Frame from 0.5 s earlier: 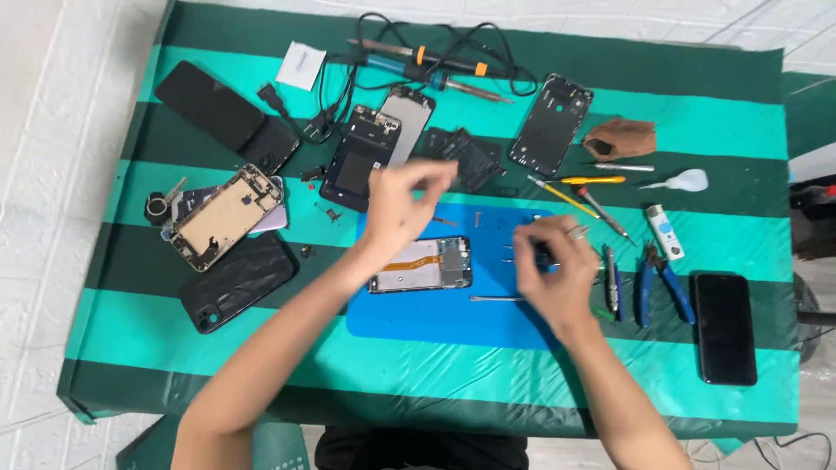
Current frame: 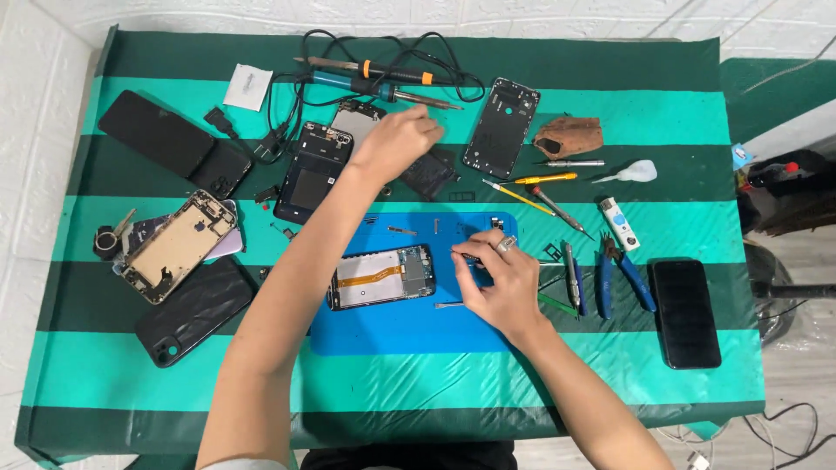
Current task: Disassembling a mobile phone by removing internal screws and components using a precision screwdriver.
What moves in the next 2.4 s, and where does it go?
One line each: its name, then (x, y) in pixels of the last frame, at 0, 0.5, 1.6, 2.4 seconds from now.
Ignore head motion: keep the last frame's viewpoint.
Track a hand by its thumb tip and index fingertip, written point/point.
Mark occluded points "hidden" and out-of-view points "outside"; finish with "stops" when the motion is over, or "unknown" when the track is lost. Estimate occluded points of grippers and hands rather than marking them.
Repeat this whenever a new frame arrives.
black precision screwdriver: (478, 264) (484, 258) (479, 252) (451, 228)
small metal phone part: (412, 153) (423, 128) stops
left hand: (430, 129)/(435, 138) (410, 155)/(406, 147) (396, 310)/(398, 258) (400, 310)/(406, 243)
right hand: (459, 248)/(452, 250) (465, 250)/(457, 247) (480, 246)/(486, 238) (445, 243)/(481, 196)

